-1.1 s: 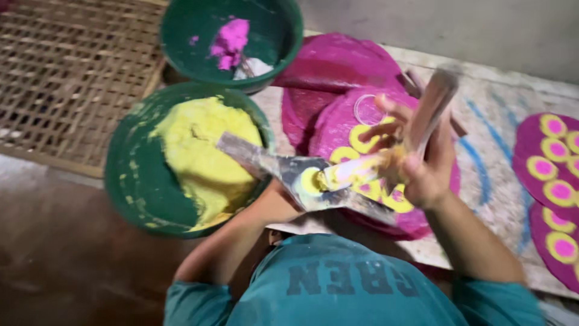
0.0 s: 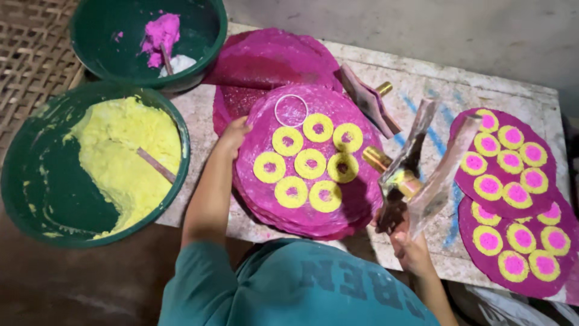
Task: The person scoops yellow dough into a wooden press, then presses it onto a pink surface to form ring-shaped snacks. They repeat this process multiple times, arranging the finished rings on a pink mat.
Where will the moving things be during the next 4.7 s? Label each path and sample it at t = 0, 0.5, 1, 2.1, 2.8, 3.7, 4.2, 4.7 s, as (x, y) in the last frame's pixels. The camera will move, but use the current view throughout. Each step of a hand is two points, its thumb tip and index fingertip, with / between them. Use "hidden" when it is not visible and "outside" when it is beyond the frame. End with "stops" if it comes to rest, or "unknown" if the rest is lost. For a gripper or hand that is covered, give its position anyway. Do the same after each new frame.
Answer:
wooden press with brass nozzle for yellow dough: (414, 181) (323, 143) (282, 113) (260, 113) (354, 109) (425, 157) (445, 185) (242, 167)
thin white ring mold: (291, 110) (291, 110) (291, 110) (291, 110) (262, 144) (258, 100) (273, 94) (269, 89)
round pink mat with plain yellow dough rings: (309, 161) (304, 137) (311, 136) stops
left hand: (252, 124)/(257, 118) (230, 132)/(208, 112) (198, 49)/(219, 51) (184, 53)/(207, 63) (266, 165)/(250, 113) (266, 123)/(246, 72) (284, 115)/(262, 61) (274, 191)/(275, 170)
right hand: (399, 235)/(390, 203) (355, 175)/(327, 178) (328, 119)/(322, 155) (294, 128)/(303, 149) (380, 140)/(352, 139) (436, 199)/(405, 178) (429, 222)/(405, 215) (371, 167)/(379, 168)

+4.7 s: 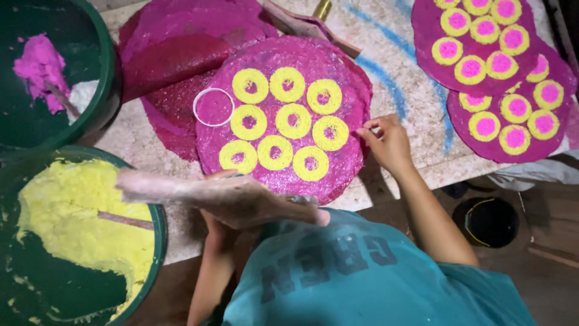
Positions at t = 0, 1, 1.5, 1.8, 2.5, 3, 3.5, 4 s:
wooden press with brass nozzle for yellow dough: (231, 199) (338, 109) (363, 108) (313, 105) (213, 97) (216, 87) (244, 87) (361, 54)
thin white ring mold: (214, 107) (218, 111) (218, 107) (212, 110) (205, 118) (205, 118) (205, 118) (215, 110)
left hand: (273, 206)/(263, 183) (220, 106)/(203, 103) (205, 104)/(198, 103) (196, 90)/(192, 86) (88, 86)/(118, 87) (96, 73)/(128, 78) (146, 78)/(166, 68) (234, 127)/(213, 80)
right hand: (356, 129)/(365, 126) (353, 172)/(352, 152) (366, 165)/(364, 149) (341, 144)/(326, 146) (227, 94)/(256, 109) (224, 88)/(249, 88) (261, 85)/(281, 93) (383, 91)/(358, 103)

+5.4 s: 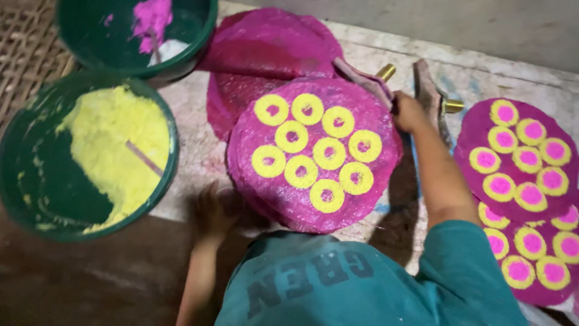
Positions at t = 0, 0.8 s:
pink-stained wooden press with brass nozzle: (369, 84) (280, 122)
left hand: (244, 203)/(218, 180) (213, 83)/(226, 99)
right hand: (385, 113)/(387, 96) (298, 125)/(307, 139)

